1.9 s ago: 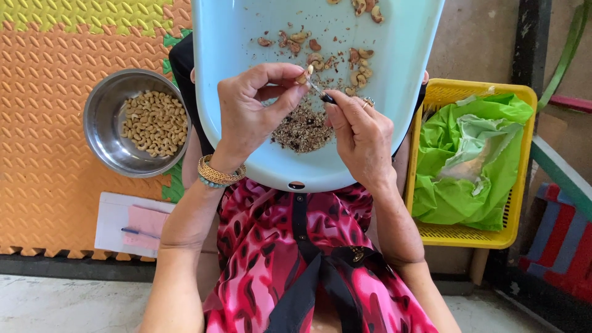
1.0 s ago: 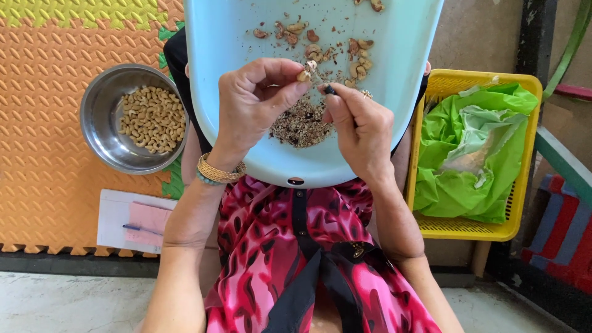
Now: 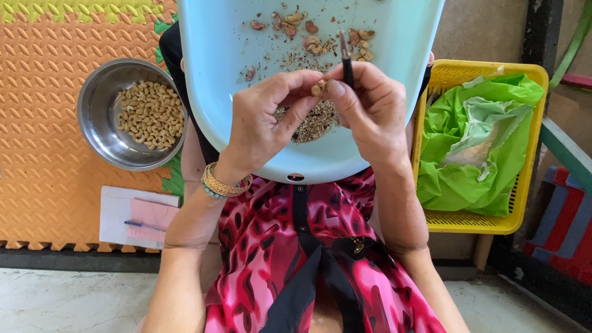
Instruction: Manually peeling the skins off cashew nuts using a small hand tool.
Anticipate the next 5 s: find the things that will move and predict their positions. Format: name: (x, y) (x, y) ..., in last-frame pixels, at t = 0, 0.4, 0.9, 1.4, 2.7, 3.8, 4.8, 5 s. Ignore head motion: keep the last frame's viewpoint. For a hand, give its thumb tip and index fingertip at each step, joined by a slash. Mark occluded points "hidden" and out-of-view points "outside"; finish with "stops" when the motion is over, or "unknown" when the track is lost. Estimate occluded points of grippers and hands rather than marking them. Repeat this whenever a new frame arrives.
black-handled peeling knife: (348, 70) (346, 90) (340, 82) (343, 95) (316, 91) (314, 85) (308, 101) (309, 101)
cashew nut: (318, 89) (303, 81) (311, 89) (311, 81) (298, 78) (287, 85) stops
left hand: (315, 97)/(320, 79) (298, 95)/(303, 67) (304, 102)/(307, 82) (309, 94)/(307, 75) (291, 85)/(295, 67) (276, 90)/(280, 74) (283, 95)/(284, 74) (283, 98)/(284, 77)
right hand: (334, 83)/(328, 81) (324, 106)/(329, 86) (320, 93)/(321, 87) (320, 87)/(325, 81) (321, 98)/(317, 82) (318, 92)/(315, 78) (315, 108)/(311, 96) (314, 106)/(312, 93)

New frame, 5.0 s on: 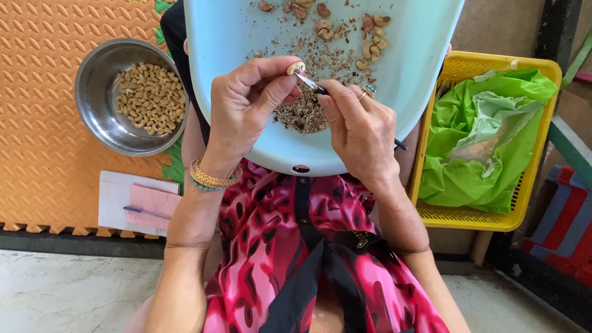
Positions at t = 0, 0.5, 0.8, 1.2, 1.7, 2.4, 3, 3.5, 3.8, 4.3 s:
black-handled peeling knife: (320, 90) (316, 82) (322, 83) (323, 88) (316, 83) (319, 86) (326, 74) (315, 86) (311, 87) (314, 63)
left hand: (293, 85)/(295, 63) (293, 78)/(294, 59) (292, 78)/(295, 57) (296, 80)/(297, 57) (294, 73)/(293, 54) (291, 78)/(295, 61) (291, 84)/(293, 66) (294, 81)/(292, 63) (291, 80)/(288, 67) (298, 89)/(294, 75)
right hand: (326, 96)/(324, 81) (322, 85)/(321, 69) (327, 92)/(324, 77) (328, 94)/(326, 79) (320, 93)/(319, 78) (325, 95)/(321, 85) (329, 85)/(326, 73) (317, 96)/(317, 80) (314, 95)/(315, 80) (317, 72)/(320, 57)

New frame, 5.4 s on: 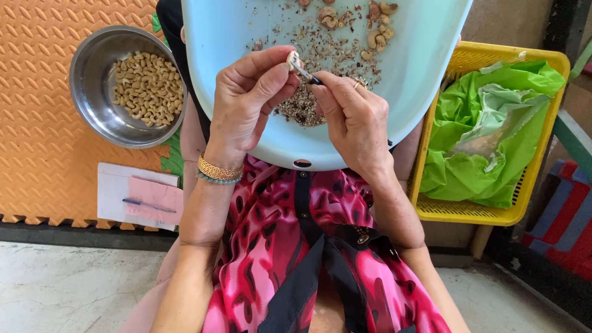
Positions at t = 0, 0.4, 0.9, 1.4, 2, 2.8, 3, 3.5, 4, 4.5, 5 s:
black-handled peeling knife: (314, 80) (313, 81) (310, 78) (307, 75) (294, 64) (298, 61) (300, 60) (317, 23) (325, 69) (323, 78) (334, 58)
cashew nut: (292, 60) (291, 62) (289, 58) (286, 57) (276, 44) (282, 42) (283, 39) (298, 54) (294, 57) (301, 63) (308, 90)
left hand: (283, 75)/(284, 50) (282, 76)/(283, 52) (286, 73)/(286, 52) (290, 73)/(289, 51) (279, 59)/(278, 42) (281, 55)/(281, 37) (280, 52)/(283, 35) (294, 66)/(294, 49) (281, 63)/(297, 50) (290, 70)/(296, 54) (298, 92)/(304, 82)
right hand: (318, 89)/(317, 74) (317, 89)/(317, 75) (316, 83)/(317, 70) (313, 79)/(315, 66) (302, 69)/(304, 57) (301, 70)/(295, 68) (306, 66)/(306, 52) (319, 36)/(322, 23) (330, 78)/(326, 65) (326, 89)/(326, 71) (336, 68)/(329, 57)

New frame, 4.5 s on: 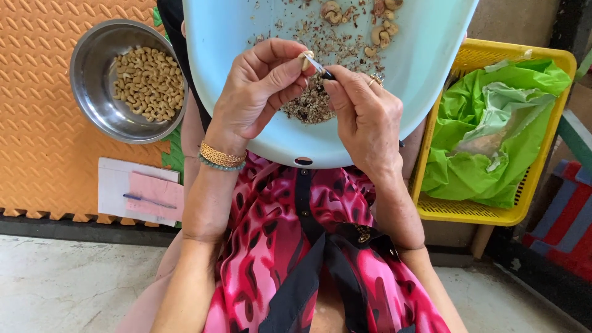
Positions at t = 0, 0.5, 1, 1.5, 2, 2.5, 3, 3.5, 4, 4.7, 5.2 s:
black-handled peeling knife: (327, 75) (340, 55) (410, 52) (435, 51) (419, 61) (359, 84) (354, 87) (351, 88) (353, 87) (345, 84) (334, 85)
cashew nut: (305, 59) (312, 88) (132, 70) hidden hidden hidden hidden hidden hidden hidden hidden
cashew nut: (370, 52) (370, 52) (370, 52) (373, 49) (376, 46) (340, 56) (342, 61) (339, 61) (338, 64) (330, 61) (318, 66)
left hand: (294, 67)/(300, 50) (303, 89)/(308, 79) (127, 65)/(105, 47) (368, 49)/(373, 44) (375, 56)/(385, 41) (334, 69)/(322, 41) (334, 70)/(322, 54) (333, 70)/(317, 60) (332, 71)/(317, 61) (323, 69)/(305, 65) (314, 73)/(293, 60)
right hand: (330, 86)/(331, 68) (341, 65)/(334, 54) (410, 61)/(400, 50) (433, 62)/(420, 54) (413, 73)/(405, 63) (360, 93)/(365, 73) (355, 96)/(360, 77) (354, 95)/(359, 77) (356, 97)/(358, 80) (347, 94)/(350, 77) (340, 91)/(342, 76)

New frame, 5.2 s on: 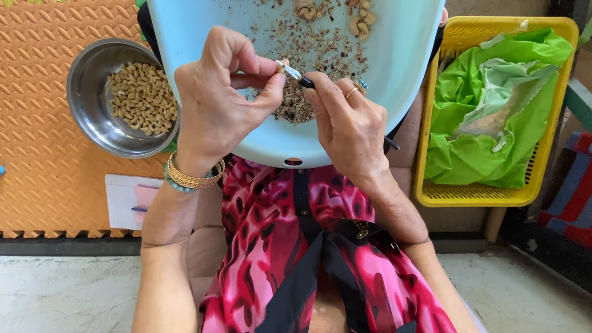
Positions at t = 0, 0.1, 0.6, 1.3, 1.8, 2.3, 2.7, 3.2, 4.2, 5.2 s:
black-handled peeling knife: (305, 82) (310, 68) (314, 87) (320, 84) (316, 82) (296, 58) (322, 64) (325, 74) (334, 77) (322, 85)
cashew nut: (282, 66) (295, 84) (290, 63) (293, 69) (293, 67) (296, 82) (294, 71) (286, 62) (299, 73) (297, 69)
left hand: (279, 74)/(249, 64) (288, 82)/(258, 71) (282, 62)/(265, 68) (285, 64)/(274, 67) (283, 66)/(274, 82) (287, 79)/(263, 81) (284, 85)/(280, 68) (275, 67)/(278, 43) (286, 78)/(290, 59) (280, 75)/(293, 53)
right hand: (313, 88)/(311, 72) (316, 81)/(317, 65) (320, 96)/(319, 77) (325, 94)/(326, 77) (320, 92)/(321, 76) (305, 71)/(300, 56) (305, 80)/(306, 61) (323, 83)/(318, 65) (306, 80)/(314, 65) (325, 93)/(319, 76)

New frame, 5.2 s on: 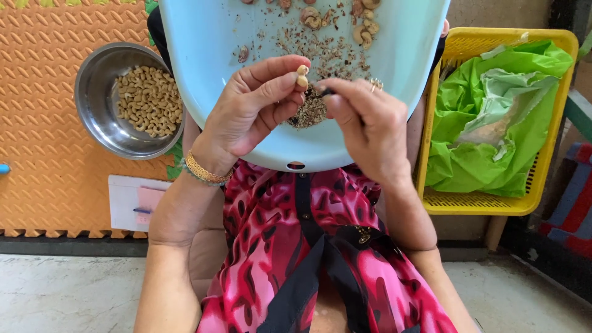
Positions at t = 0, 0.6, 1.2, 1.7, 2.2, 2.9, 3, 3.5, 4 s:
black-handled peeling knife: (327, 92) (322, 91) (311, 88) (361, 122) (276, 144) (276, 144) (276, 144) (276, 144) (300, 94)
cashew nut: (302, 76) (301, 82) (293, 86) (266, 113) hidden hidden hidden hidden hidden
left hand: (286, 82)/(298, 60) (286, 84)/(291, 70) (284, 86)/(287, 76) (260, 113)/(271, 107) (103, 135)/(102, 130) (281, 90)/(295, 88) (290, 80)/(297, 84) (296, 88)/(304, 83) (269, 81)/(282, 67)
right hand: (329, 99)/(324, 83) (324, 99)/(324, 80) (315, 94)/(312, 76) (306, 98)/(299, 90) (274, 114)/(282, 102) (295, 129)/(302, 105) (291, 134)/(298, 108) (286, 137)/(288, 111) (293, 118)/(289, 108)

